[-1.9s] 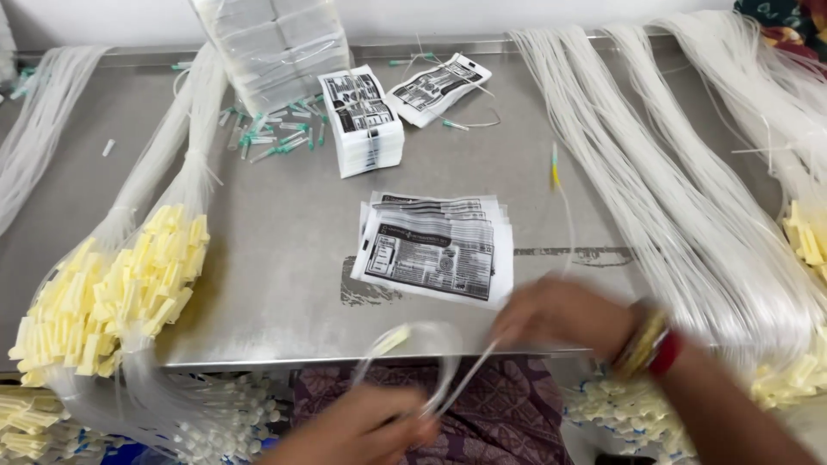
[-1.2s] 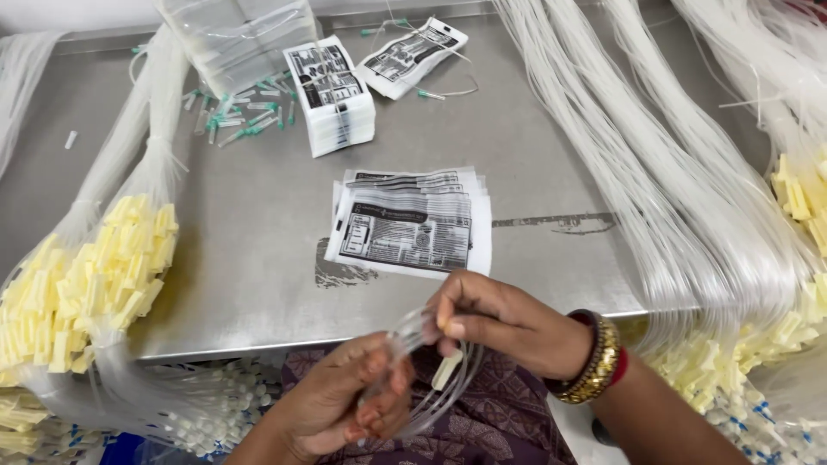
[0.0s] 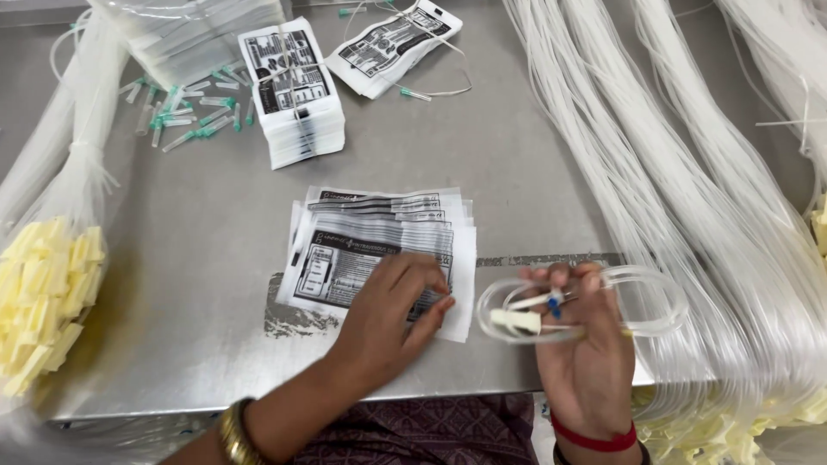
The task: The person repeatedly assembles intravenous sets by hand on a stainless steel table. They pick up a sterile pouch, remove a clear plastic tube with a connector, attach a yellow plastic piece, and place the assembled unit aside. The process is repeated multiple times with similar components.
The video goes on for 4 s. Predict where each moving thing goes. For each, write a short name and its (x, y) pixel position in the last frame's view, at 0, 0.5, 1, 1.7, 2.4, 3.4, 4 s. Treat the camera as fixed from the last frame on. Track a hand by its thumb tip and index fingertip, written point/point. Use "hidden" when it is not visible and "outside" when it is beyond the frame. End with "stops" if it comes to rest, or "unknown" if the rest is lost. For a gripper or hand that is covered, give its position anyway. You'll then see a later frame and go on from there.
clear IV tube set with yellow clamp: (579, 305) (573, 293) (557, 288) (554, 300) (552, 301) (513, 343) (445, 381)
black-and-white printed pouch: (375, 278) (376, 277) (366, 279) (381, 296) (382, 304) (384, 355) (360, 416)
left hand: (453, 307)/(440, 288) (476, 330)/(440, 307) (446, 316)/(447, 303) (464, 335)/(460, 330) (465, 336)/(467, 320) (470, 353)/(461, 349) (443, 380)/(435, 372)
right hand: (595, 277)/(576, 283) (588, 264)/(572, 261) (574, 256)/(550, 250) (541, 265)/(536, 264) (540, 264)/(537, 265) (493, 317)/(479, 287) (522, 392)/(540, 326)

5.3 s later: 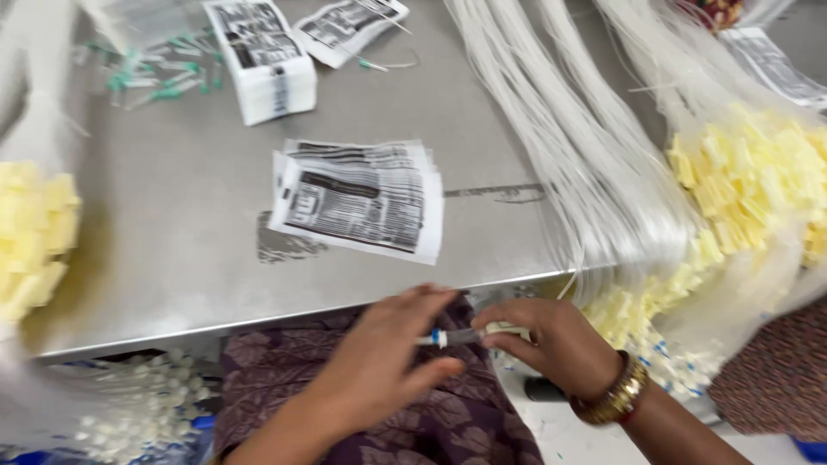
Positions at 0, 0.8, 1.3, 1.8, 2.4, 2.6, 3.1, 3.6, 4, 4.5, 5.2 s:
clear IV tube set with yellow clamp: (463, 337) (328, 282) (222, 310) (121, 317) (286, 326) (329, 362) (364, 327) (435, 306) (496, 223) (503, 214) (480, 215)
black-and-white printed pouch: (355, 212) (355, 212) (355, 212) (355, 212) (355, 212) (355, 212) (355, 212) (355, 212) (339, 218) (339, 221) (344, 225)
left hand: (456, 362)/(448, 285) (267, 306)/(301, 312) (161, 326)/(194, 348) (270, 404)/(283, 403) (279, 346)/(294, 373) (325, 362)/(333, 396) (385, 374)/(391, 328) (417, 363)/(423, 367) (423, 254)/(401, 234) (418, 247)/(408, 239) (423, 248)/(419, 243)
right hand: (488, 342)/(482, 321) (485, 339)/(485, 340) (468, 265)/(458, 270) (451, 295)/(450, 301) (378, 382)/(376, 385) (360, 339)/(368, 336) (401, 282)/(380, 264) (436, 278)/(405, 280) (519, 194)/(512, 183) (528, 184)/(520, 173) (489, 177)/(485, 170)

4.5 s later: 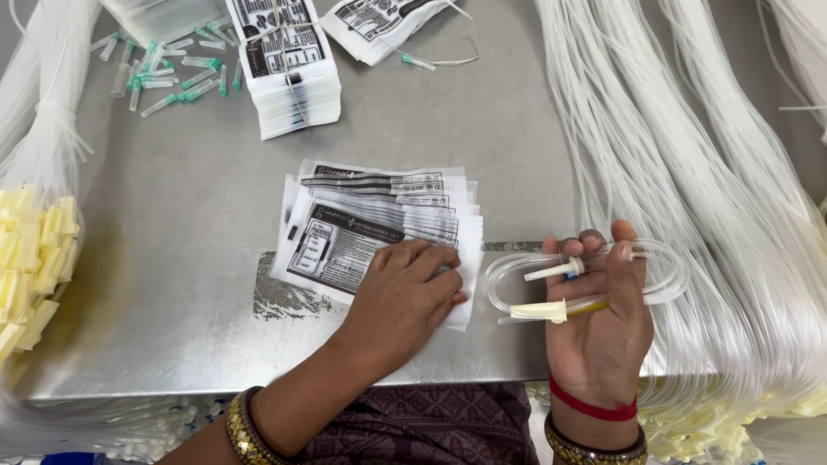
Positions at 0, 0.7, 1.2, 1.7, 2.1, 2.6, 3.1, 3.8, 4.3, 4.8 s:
clear IV tube set with yellow clamp: (585, 282) (552, 274) (560, 298) (533, 317) (522, 326) (551, 302) (510, 326) (469, 368) (381, 410) (405, 456)
black-and-white printed pouch: (370, 258) (372, 274) (371, 285) (372, 283) (377, 307) (391, 348) (376, 322) (362, 365) (337, 423) outside
left hand: (464, 305)/(452, 289) (469, 316)/(464, 309) (456, 296)/(452, 299) (458, 300)/(451, 306) (468, 322)/(460, 322) (485, 351)/(455, 324) (471, 331)/(470, 313) (461, 366)/(465, 352) (428, 400)/(430, 400) outside/(393, 418)
right hand: (629, 247)/(619, 226) (570, 226)/(564, 210) (599, 257)/(592, 257) (564, 276)/(555, 274) (559, 289)/(544, 282) (596, 261)/(572, 261) (541, 299)/(524, 289) (533, 365)/(540, 276) (453, 422)/(467, 406) (459, 453)/(472, 454)

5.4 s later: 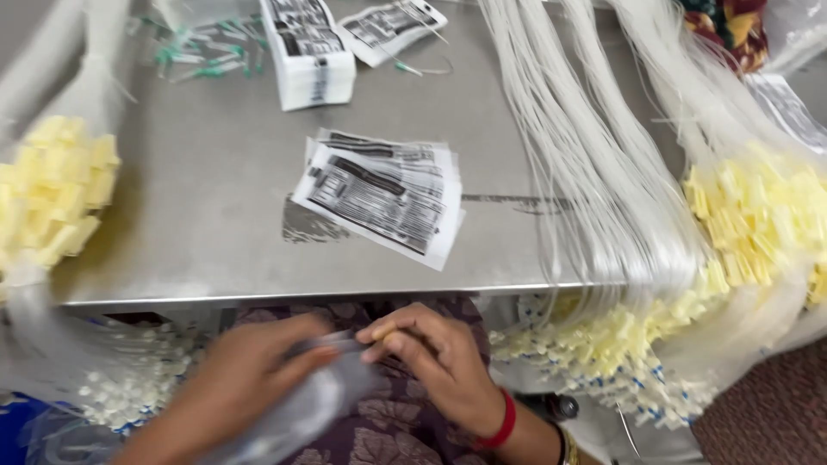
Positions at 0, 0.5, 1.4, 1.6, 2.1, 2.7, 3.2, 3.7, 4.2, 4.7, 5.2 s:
clear IV tube set with yellow clamp: hidden hidden (355, 281) (368, 306) (108, 233) (365, 315) (385, 311) (434, 315) (536, 229) (537, 213) (522, 217)
left hand: (325, 362)/(320, 351) (332, 357)/(334, 330) (307, 289)/(329, 297) (282, 368)/(296, 360) (168, 280)/(189, 297) (338, 296)/(355, 323) (398, 327)/(387, 283) (428, 353)/(434, 352) (451, 256)/(433, 232) (444, 236)/(439, 226) (433, 227)/(431, 221)
right hand: (401, 328)/(391, 323) (510, 341)/(510, 335) (454, 357)/(454, 344) (524, 195)/(518, 198) (485, 236)/(472, 241) (381, 300)/(388, 304) (427, 252)/(401, 248) (419, 322)/(389, 328) (552, 208)/(541, 205) (561, 192)/(544, 188) (544, 194)/(528, 197)

